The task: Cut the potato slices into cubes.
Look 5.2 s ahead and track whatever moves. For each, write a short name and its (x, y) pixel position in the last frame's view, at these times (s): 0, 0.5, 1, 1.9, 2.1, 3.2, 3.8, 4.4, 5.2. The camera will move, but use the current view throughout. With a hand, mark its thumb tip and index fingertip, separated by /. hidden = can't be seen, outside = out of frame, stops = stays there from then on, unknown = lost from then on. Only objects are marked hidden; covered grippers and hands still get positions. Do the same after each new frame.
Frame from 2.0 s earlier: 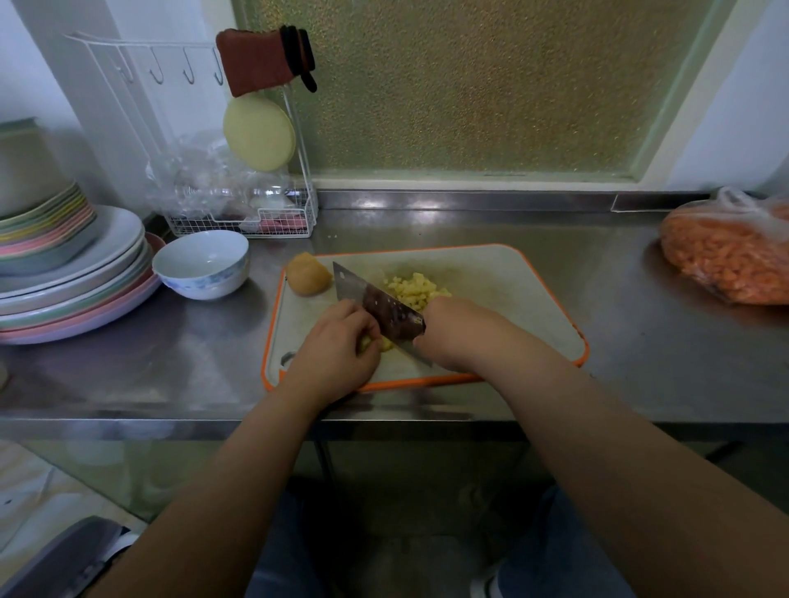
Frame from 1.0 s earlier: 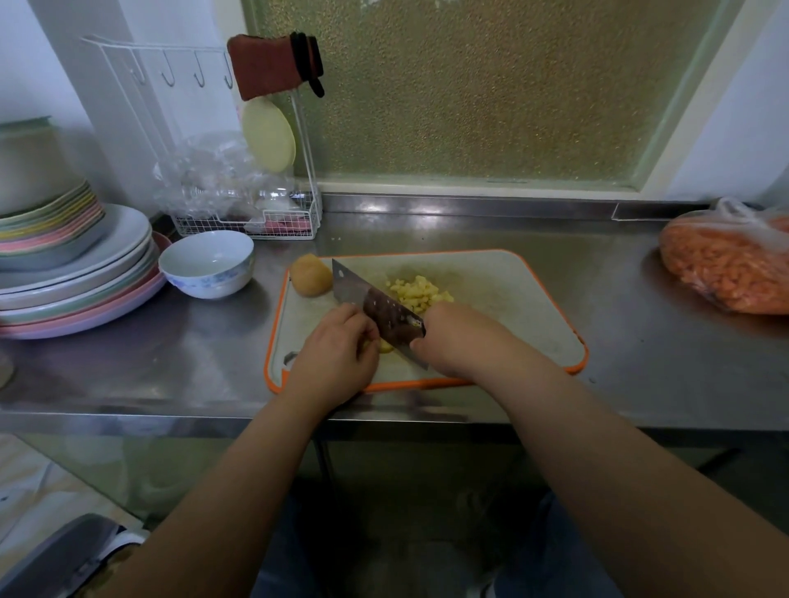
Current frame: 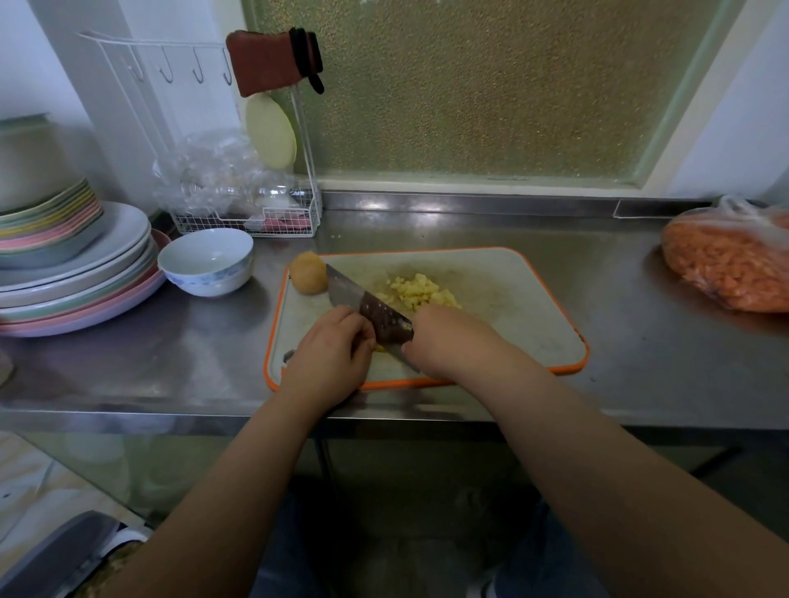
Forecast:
cleaver with black handle: (377, 316) (389, 312) (372, 315) (371, 312) (368, 316) (366, 316) (388, 321) (431, 298) (443, 308)
left hand: (367, 340)/(369, 339) (369, 337)/(368, 337) (361, 343)/(361, 342) (356, 341)/(355, 338) (359, 345)/(358, 343) (353, 347)/(355, 347) (355, 338)/(359, 336) (388, 335)/(387, 316) (374, 295)/(386, 278)
right hand: (409, 340)/(417, 344) (405, 338)/(420, 340) (405, 336)/(411, 341) (397, 336)/(407, 341) (397, 342)/(406, 343) (389, 342)/(404, 347) (412, 347)/(423, 352) (446, 325)/(455, 341) (455, 329)/(462, 344)

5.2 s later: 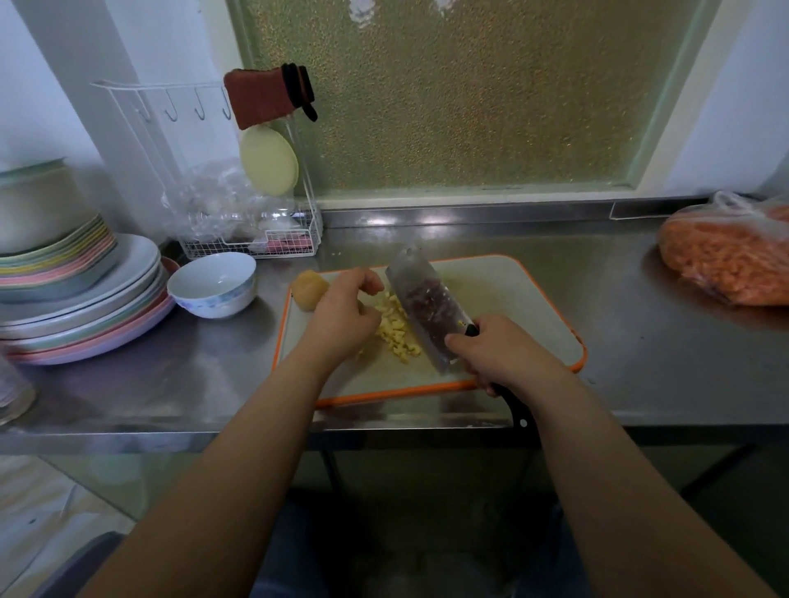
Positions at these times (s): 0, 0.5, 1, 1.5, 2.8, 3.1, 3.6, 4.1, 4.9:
cleaver with black handle: (436, 318) (397, 314) (422, 283) (440, 272) (442, 301) (459, 274) (472, 310) (489, 323) (537, 290)
pile of diced potato: (397, 325) (387, 327) (394, 321) (394, 321) (434, 305) (437, 304) (451, 305) (456, 291) (478, 311)
left hand: (371, 309)/(381, 292) (344, 326)/(340, 320) (378, 344)/(397, 323) (377, 317)/(388, 322) (312, 314)/(317, 314) (327, 311)/(333, 310) (423, 331)/(425, 267) (454, 315)/(483, 285) (460, 278)/(451, 268)
right hand: (449, 338)/(456, 352) (418, 327)/(422, 343) (432, 279)/(432, 297) (455, 272)/(460, 286) (471, 303)/(474, 317) (479, 270)/(491, 299) (476, 318)/(506, 303) (496, 340)/(524, 315) (559, 316)/(594, 307)

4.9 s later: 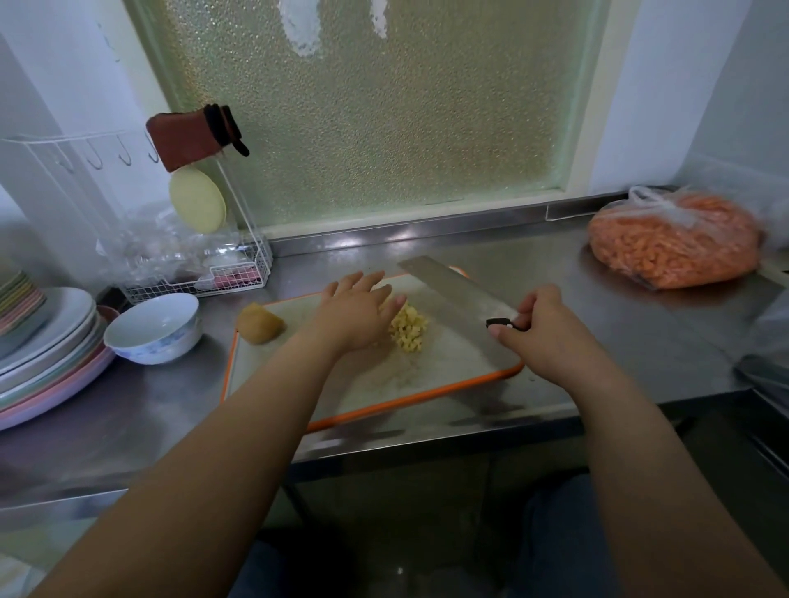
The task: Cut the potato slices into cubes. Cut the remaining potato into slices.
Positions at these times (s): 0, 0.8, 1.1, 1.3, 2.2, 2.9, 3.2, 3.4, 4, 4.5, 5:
cleaver with black handle: (466, 300) (444, 299) (408, 291) (377, 301) (359, 324) (348, 335) (347, 335) (349, 329) (346, 323) (342, 336) (349, 338)
peeled potato chunk: (259, 323) (259, 323) (261, 321) (263, 320) (324, 362) (329, 360) (333, 360) hidden hidden hidden (327, 362)
pile of diced potato: (408, 327) (390, 321) (354, 312) stops
left hand: (399, 295)/(393, 285) (377, 324)/(385, 288) (305, 315)/(278, 283) (293, 335)/(252, 299) (334, 384)/(324, 331) (336, 355)/(333, 342) (335, 346)/(332, 344) (339, 338)/(336, 341) (337, 338)/(335, 340) (334, 342)/(333, 341) (312, 320)/(314, 297)
right hand: (488, 322)/(519, 310) (476, 298)/(476, 304) (437, 293)/(442, 304) (398, 309)/(414, 305) (384, 318)/(393, 334) (368, 357)/(375, 370) (367, 361)/(375, 365) (372, 353)/(377, 360) (375, 338)/(379, 347) (368, 365)/(373, 374) (373, 357)/(388, 342)

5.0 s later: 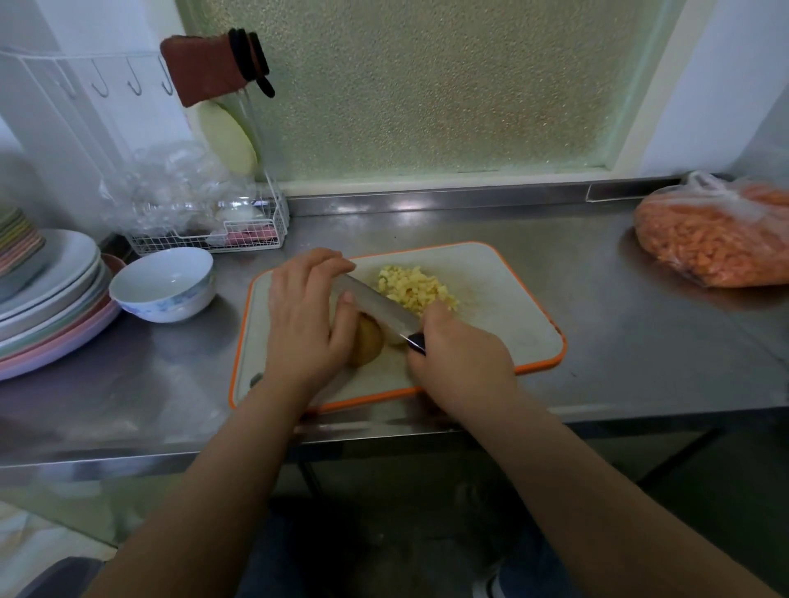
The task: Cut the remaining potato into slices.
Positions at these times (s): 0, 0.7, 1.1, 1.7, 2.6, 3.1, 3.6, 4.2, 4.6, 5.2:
cleaver with black handle: (385, 314) (398, 294) (376, 298) (377, 297) (382, 328) (389, 332) (373, 292) (367, 295) (369, 312) (373, 297)
left hand: (348, 292)/(349, 265) (374, 331)/(366, 319) (368, 320)/(366, 317) (372, 323)/(368, 319) (373, 298)/(370, 292) (415, 278)/(382, 303) (363, 320)/(356, 321) (362, 316)/(360, 315) (359, 317)/(359, 316) (360, 319)/(356, 321)
right hand: (409, 337)/(427, 322) (420, 319)/(433, 339) (408, 323)/(418, 330) (412, 313)/(419, 327) (399, 344)/(395, 355) (396, 344)/(398, 347) (405, 321)/(409, 337) (407, 330)/(410, 350) (402, 360)/(400, 371) (403, 325)/(408, 342)

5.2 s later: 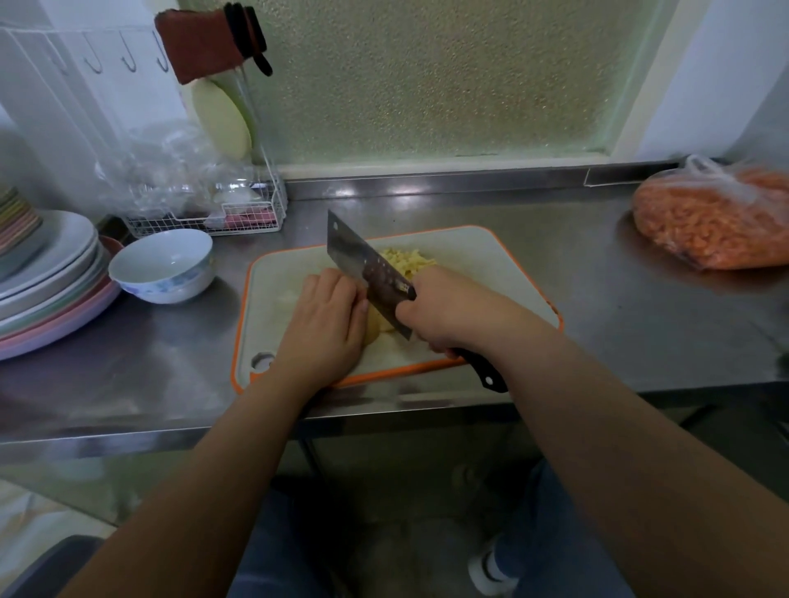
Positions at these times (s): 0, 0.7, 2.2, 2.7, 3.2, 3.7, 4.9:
cleaver with black handle: (376, 275) (362, 290) (371, 299) (367, 276) (363, 279) (351, 287) (356, 279)
right hand: (405, 303)/(411, 319) (381, 325)/(388, 331) (391, 335)/(399, 343) (402, 310)/(407, 329) (390, 309)/(398, 320) (385, 355)/(386, 367) (385, 310)/(392, 321)

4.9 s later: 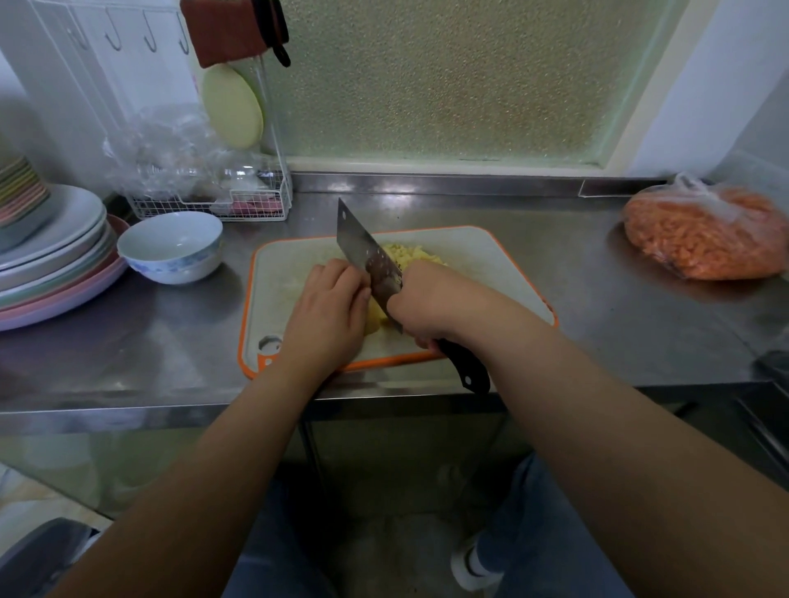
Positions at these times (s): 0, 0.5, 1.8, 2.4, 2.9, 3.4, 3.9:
cleaver with black handle: (374, 265) (362, 278) (361, 264) (374, 291) (373, 287) (376, 264) (365, 263)
right hand: (398, 297)/(407, 307) (373, 319)/(379, 322) (381, 301)/(390, 310) (400, 322)/(401, 339) (398, 314)/(408, 329) (413, 293)/(417, 309) (394, 299)/(406, 303)

